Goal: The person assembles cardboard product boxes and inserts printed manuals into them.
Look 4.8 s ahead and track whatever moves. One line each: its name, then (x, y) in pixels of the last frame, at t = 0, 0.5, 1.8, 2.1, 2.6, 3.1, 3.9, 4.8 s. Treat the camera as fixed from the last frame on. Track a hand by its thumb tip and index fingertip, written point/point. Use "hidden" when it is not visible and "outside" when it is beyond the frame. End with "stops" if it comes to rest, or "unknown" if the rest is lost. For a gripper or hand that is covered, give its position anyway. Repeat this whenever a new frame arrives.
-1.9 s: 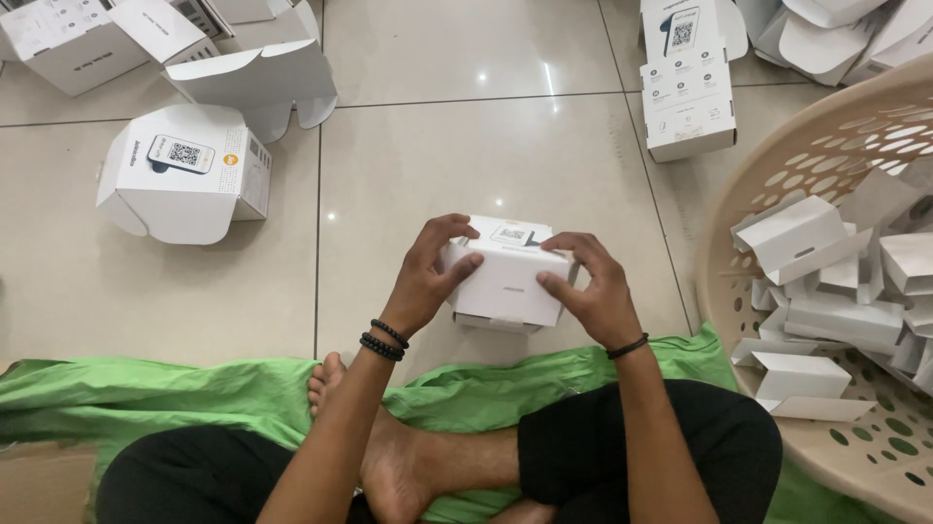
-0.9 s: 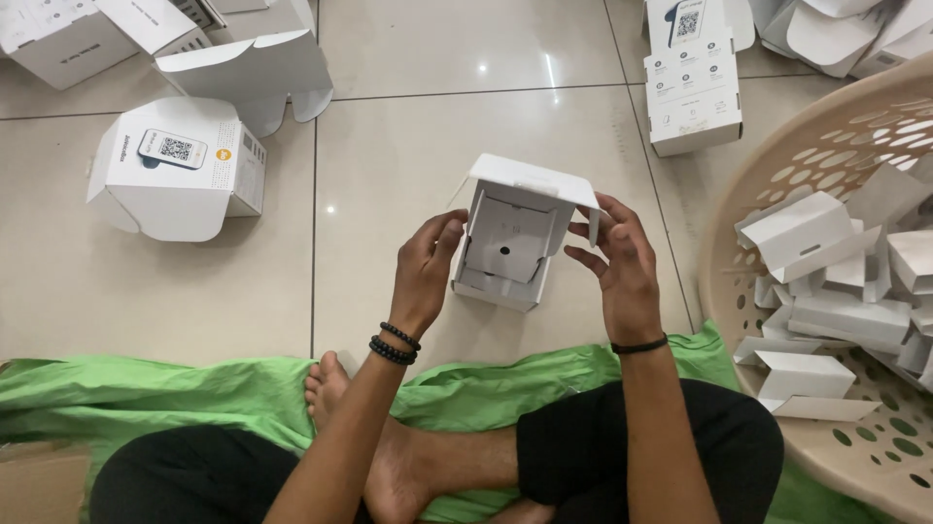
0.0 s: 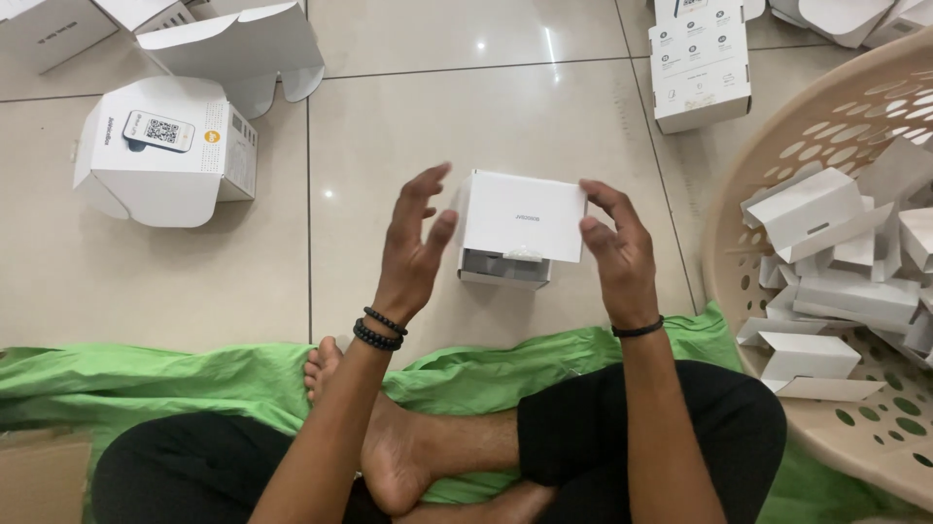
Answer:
white product box with QR code print: (518, 227) (513, 219) (481, 222) (477, 226) (453, 108) hidden hidden hidden
white product box with QR code print: (700, 61) (700, 61) (700, 61) (700, 61) (700, 61) (700, 61) (637, 36) (500, 239)
left hand: (447, 208)/(444, 171) (463, 268)/(455, 228) (468, 225)/(428, 188) (463, 272)/(435, 222) (426, 310)/(396, 260) (447, 298)/(434, 252) (566, 260)/(548, 235) (443, 250)/(436, 238)
right hand: (587, 216)/(586, 186) (536, 253)/(547, 217) (511, 222)/(535, 184) (507, 271)/(527, 215) (436, 206)/(444, 153) (527, 221)/(522, 185) (593, 141)/(593, 104) (481, 329)/(462, 301)

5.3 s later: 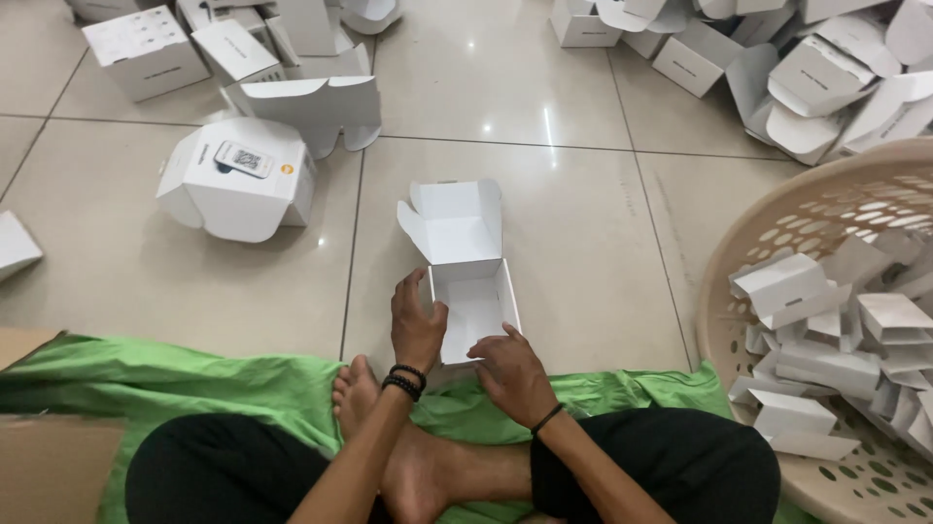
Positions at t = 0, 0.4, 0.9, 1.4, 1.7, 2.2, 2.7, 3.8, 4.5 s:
white product box with QR code print: (469, 288) (440, 292) stops
left hand: (439, 304)/(421, 271) (198, 357)/(165, 321) outside outside outside outside outside outside outside
right hand: (481, 368)/(473, 355) (282, 363)/(269, 356) outside outside outside outside outside outside outside

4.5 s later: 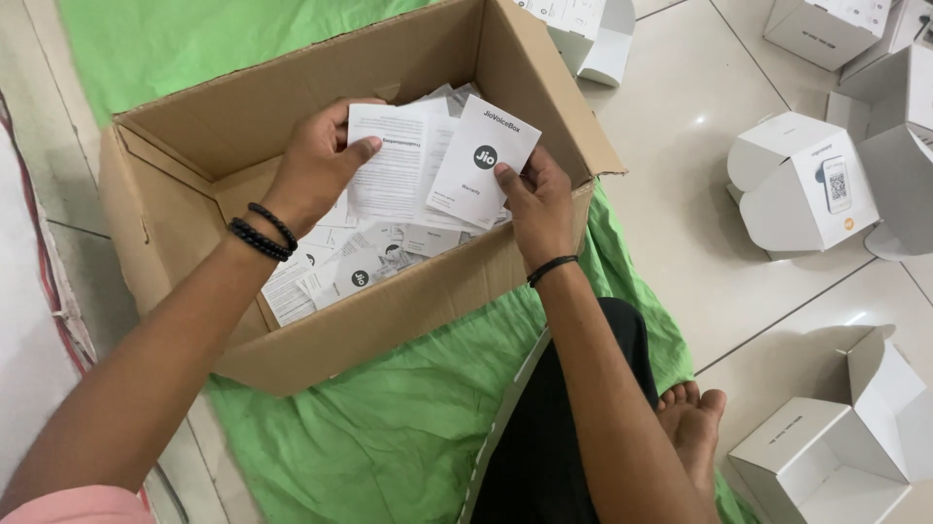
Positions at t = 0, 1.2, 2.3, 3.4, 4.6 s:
white Jio manual: (484, 160) (510, 154) (719, 415) stops
small white packet: hidden hidden hidden (458, 61) (746, 409)
left hand: (376, 136)/(384, 114) (339, 169)/(368, 174) (789, 360)/(794, 346) (464, 71)/(462, 53) (746, 412)/(783, 381)
right hand: (498, 167)/(498, 153) (532, 160)/(524, 145) (797, 434)/(837, 424) (512, 190)/(513, 167) (740, 406)/(754, 403)

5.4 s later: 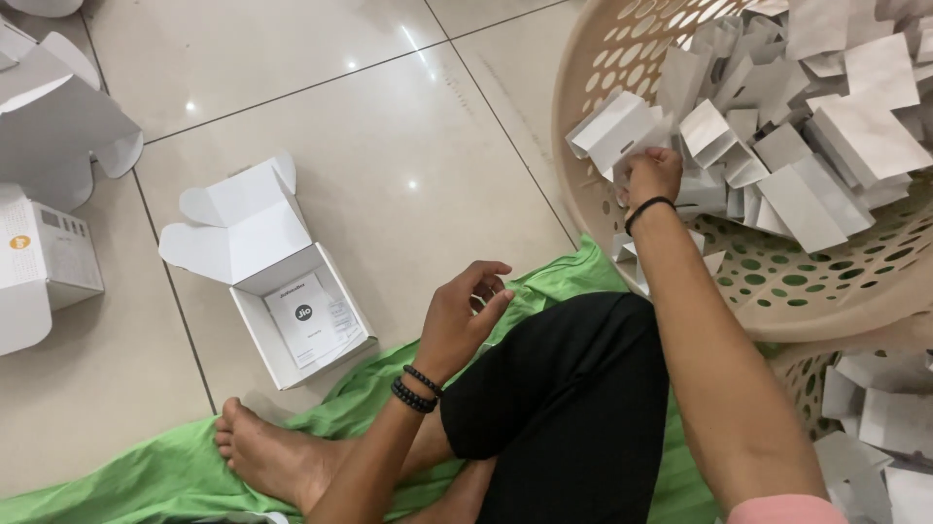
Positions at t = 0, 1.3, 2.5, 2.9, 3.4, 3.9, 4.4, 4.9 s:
folded white cardboard insert with slot: (620, 134) (269, 316) (292, 322) (292, 322) (292, 322) (292, 322) (292, 322) hidden
white cardboard tray insert with notches: hidden hidden hidden hidden outside (891, 514) (574, 507) outside
left hand: (511, 292)/(508, 272) (237, 325)/(232, 288) (615, 361)/(617, 327) (848, 512)/(866, 480) (770, 455)/(776, 423) (755, 452)/(765, 400) outside/(604, 404) (247, 413)/(168, 299)
right hand: (630, 160)/(639, 147) (333, 303)/(331, 276) (640, 353)/(645, 329) (919, 479)/outside outside outside (594, 446)/(535, 402) (348, 240)/(317, 249)

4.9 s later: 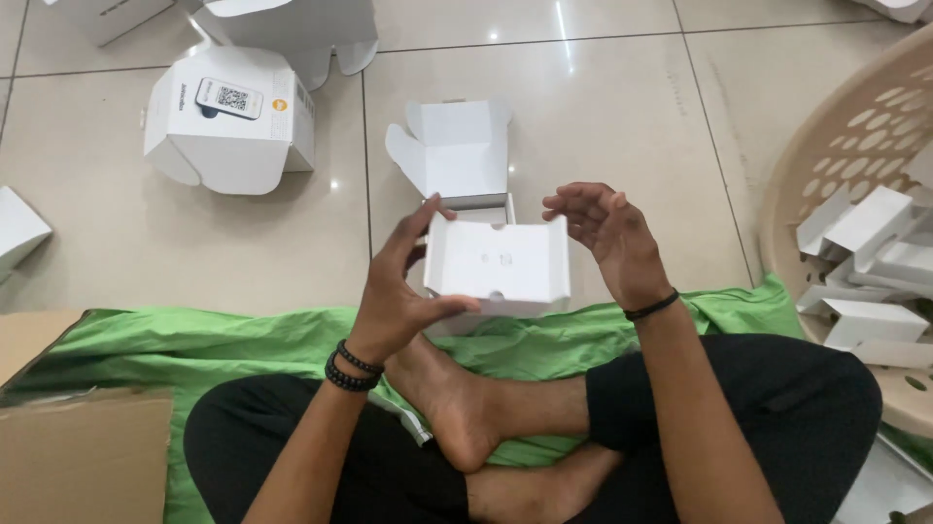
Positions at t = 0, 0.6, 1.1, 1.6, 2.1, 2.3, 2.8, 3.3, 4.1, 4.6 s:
white product box with QR code print: (464, 196) (464, 196) (464, 196) (464, 196) (418, 213) (427, 211) (432, 219) (440, 180) stops
white cardboard tray insert with notches: (497, 262) (433, 206) (431, 202) (430, 230) (429, 233) (425, 217) (410, 209) (410, 209) hidden hidden
left hand: (481, 319)/(446, 198) (471, 254)/(426, 185) (459, 245)/(426, 192) (465, 286)/(453, 214) (454, 288)/(440, 222) (440, 265)/(430, 241) (337, 143)/(378, 150) (326, 184)/(374, 145) (398, 199)/(393, 150) (420, 192)/(401, 141)
right hand: (619, 195)/(556, 197) (494, 206)/(491, 202) (480, 221)/(480, 210) (467, 278)/(464, 209) (486, 292)/(481, 230) (489, 295)/(487, 231) (482, 117)/(469, 147) (563, 126)/(511, 119) (513, 160)/(508, 120) (518, 154)/(515, 113)

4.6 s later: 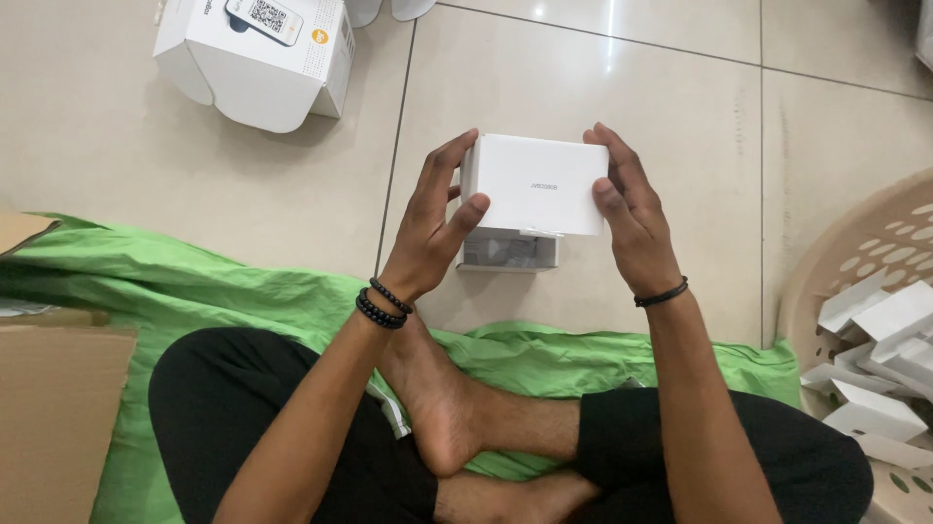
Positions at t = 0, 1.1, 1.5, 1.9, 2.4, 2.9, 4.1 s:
white product box with QR code print: (528, 198) (533, 222) (545, 224) (537, 229) (517, 214) (548, 210) (537, 219)
left hand: (485, 198)/(470, 132) (507, 229)/(490, 161) (499, 215)/(493, 153) (487, 215)/(491, 158) (495, 254)/(493, 221) (476, 210)/(474, 174) (471, 255)/(473, 194)
right hand: (598, 179)/(602, 129) (605, 216)/(595, 174) (620, 200)/(619, 157) (622, 202)/(622, 154) (566, 241)/(566, 217) (635, 223)/(607, 179) (548, 271)/(551, 235)

